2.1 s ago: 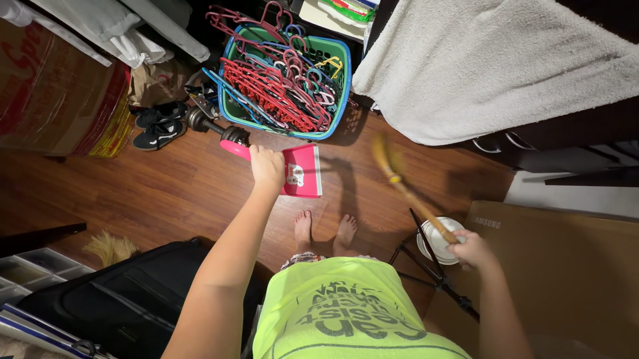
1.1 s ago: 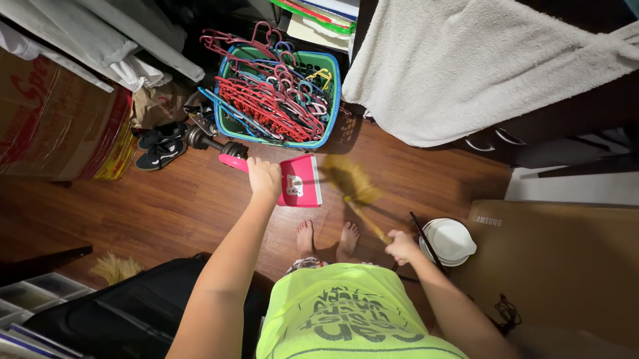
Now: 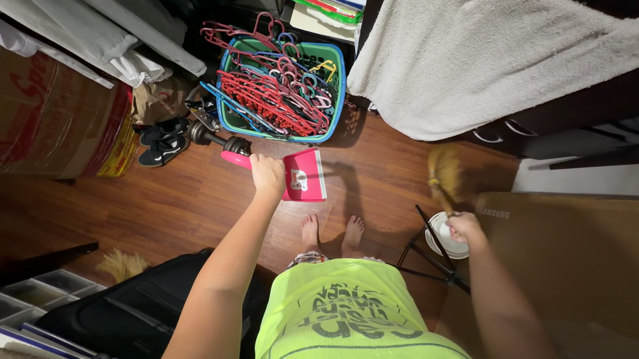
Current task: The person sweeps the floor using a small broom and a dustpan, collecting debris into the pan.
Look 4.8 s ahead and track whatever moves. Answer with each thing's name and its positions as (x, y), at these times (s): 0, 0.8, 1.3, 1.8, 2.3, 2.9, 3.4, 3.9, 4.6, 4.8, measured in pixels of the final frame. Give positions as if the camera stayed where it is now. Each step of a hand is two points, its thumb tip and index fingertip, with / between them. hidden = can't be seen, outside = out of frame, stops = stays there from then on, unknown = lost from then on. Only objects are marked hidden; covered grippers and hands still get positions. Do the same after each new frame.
pink long-handled dustpan: (301, 177) (292, 182) (284, 182) (266, 192) (256, 194) (259, 194) (258, 194) (255, 195) (261, 193) (261, 194)
small straw broom: (437, 186) (325, 202) (404, 193) (375, 195) (289, 216) (375, 204) (347, 204) (302, 212) (397, 199) (374, 200)
left hand: (276, 168)/(275, 170) (270, 171)/(269, 174) (233, 190)/(234, 188) (216, 192)/(220, 191) (228, 191)/(227, 189) stops
right hand: (443, 222)/(446, 217) (385, 260)/(383, 247) (435, 250)/(438, 242) (396, 242)/(404, 231) (339, 265)/(339, 250) (418, 260)/(421, 249) (369, 250)/(368, 239) (359, 257)/(355, 240) (407, 231)/(413, 233) (386, 235)/(389, 234)

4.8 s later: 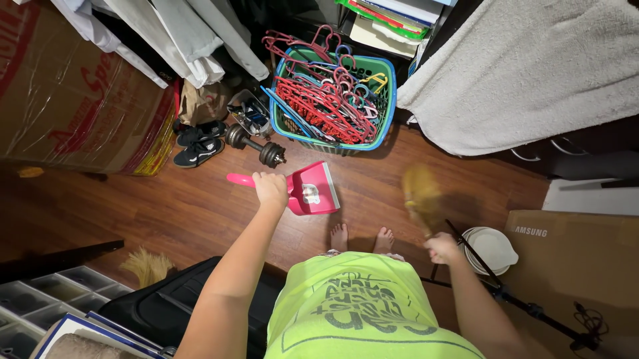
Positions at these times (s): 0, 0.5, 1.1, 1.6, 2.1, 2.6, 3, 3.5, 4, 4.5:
small straw broom: (414, 208) (345, 206) (426, 207) (393, 205) (335, 207) (404, 199) (428, 205) (350, 201) (366, 201) (446, 199)
right hand: (424, 244)/(427, 244) (382, 255)/(390, 236) (465, 253)/(464, 246) (417, 249)/(415, 239) (388, 254)/(386, 235) (456, 247)/(456, 233) (436, 237)/(443, 238) (390, 243)/(386, 232) (451, 251)/(444, 240) (459, 239)/(460, 236)

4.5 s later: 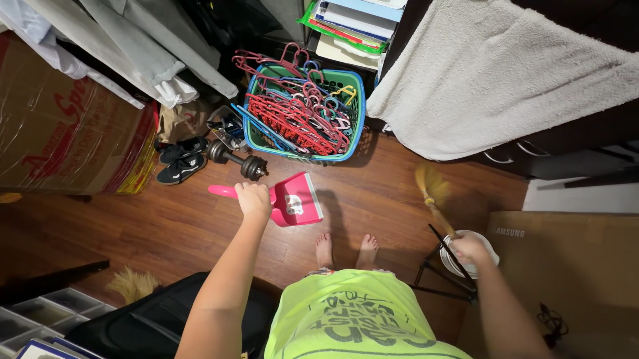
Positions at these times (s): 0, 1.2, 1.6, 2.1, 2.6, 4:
pink long-handled dustpan: (294, 201) (307, 198) (325, 195) (332, 194) (332, 194) (329, 198)
small straw broom: (431, 203) (398, 210) (478, 220) (424, 210) (363, 213) (365, 221)
left hand: (262, 197)/(262, 198) (264, 196)/(264, 196) (279, 193)/(281, 193) (301, 183)/(301, 184) (305, 184)/(303, 184) (306, 186)/(304, 187)
right hand: (447, 243)/(447, 240) (469, 283)/(466, 265) (497, 272)/(502, 266) (445, 261)/(446, 255) (399, 267)/(396, 256) (402, 273)/(397, 258)

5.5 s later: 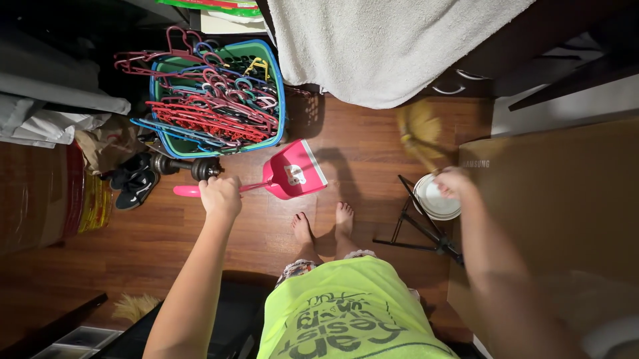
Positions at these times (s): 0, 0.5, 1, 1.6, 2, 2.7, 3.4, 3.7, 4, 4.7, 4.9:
pink long-handled dustpan: (293, 172) (288, 175) (288, 176) (285, 180) stops
small straw broom: (410, 142) (360, 159) (377, 148) (343, 177) (410, 152) (332, 188) (403, 158) (357, 170) (320, 191) (415, 156) (394, 159)
right hand: (433, 181)/(436, 177) (426, 215)/(424, 196) (418, 189)/(415, 174) (431, 225)/(424, 205) (448, 206)/(454, 186) (401, 235)/(394, 218) (426, 205)/(431, 193) (396, 221)/(399, 204) (379, 238)/(377, 219) (425, 203)/(430, 191) (410, 205)/(414, 192)

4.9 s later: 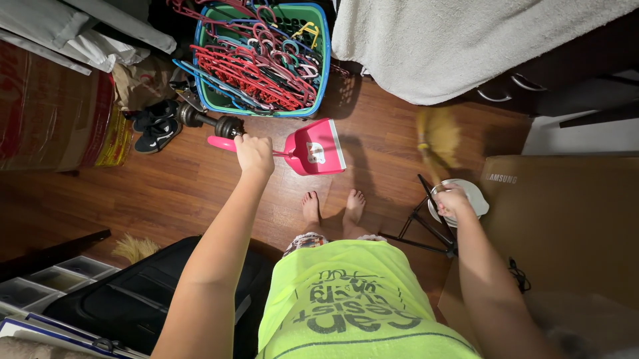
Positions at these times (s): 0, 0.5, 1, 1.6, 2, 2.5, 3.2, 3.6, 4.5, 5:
pink long-handled dustpan: (313, 150) (311, 149) (313, 149) (313, 148) (312, 150) (311, 149) (283, 173) (279, 182) (277, 182) (267, 183)
small straw broom: (425, 150) (347, 161) (388, 151) (430, 158) (361, 168) (356, 147) (366, 144) (320, 187) (407, 151) (316, 183)
left hand: (262, 152)/(264, 151) (261, 150)/(263, 150) (264, 148)/(266, 148) (265, 148)/(267, 147) (267, 148)/(267, 148) (258, 152)/(259, 150) (227, 195)/(230, 193) (232, 195)/(235, 193) (233, 204)/(236, 203) (231, 201)/(234, 200)
right hand: (433, 198)/(438, 187) (385, 220)/(387, 202) (445, 233)/(447, 211) (445, 206)/(449, 198) (389, 222)/(393, 206) (421, 210)/(422, 190) (409, 184)/(405, 168) (385, 218)/(375, 204) (435, 189)/(436, 179) (374, 217)/(368, 200)

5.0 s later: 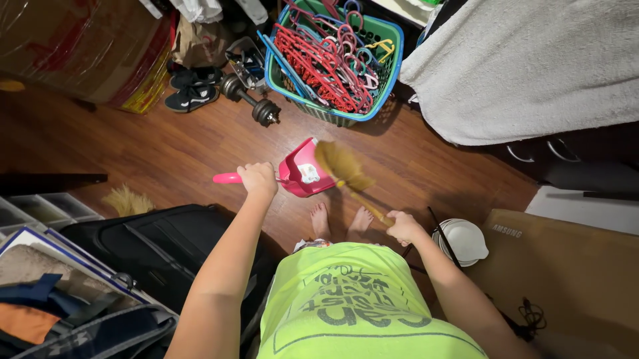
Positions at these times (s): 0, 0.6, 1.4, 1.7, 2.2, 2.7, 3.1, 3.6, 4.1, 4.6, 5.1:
pink long-handled dustpan: (304, 170) (304, 168) (309, 168) (307, 169) (300, 167) (299, 167) (294, 168) (297, 166) (293, 169) stops
small straw broom: (343, 184) (395, 169) (365, 187) (340, 187) (429, 175) (393, 185) (326, 193) (384, 178) (404, 185) (325, 188) (390, 172)
left hand: (265, 175)/(267, 175) (263, 174)/(265, 175) (263, 174)/(264, 172) (262, 172)/(262, 171) (244, 171)/(247, 170) (258, 163)/(260, 165) (264, 162)/(264, 163) (268, 161)/(267, 163) stops
right hand: (390, 232)/(387, 216) (451, 229)/(454, 215) (398, 235)/(394, 219) (399, 240)/(394, 224) (466, 234)/(469, 222) (415, 236)/(420, 223) (375, 243)/(371, 228) (452, 245)/(449, 230) (424, 228)/(427, 222) (383, 235)/(379, 221) (459, 233)/(461, 219)

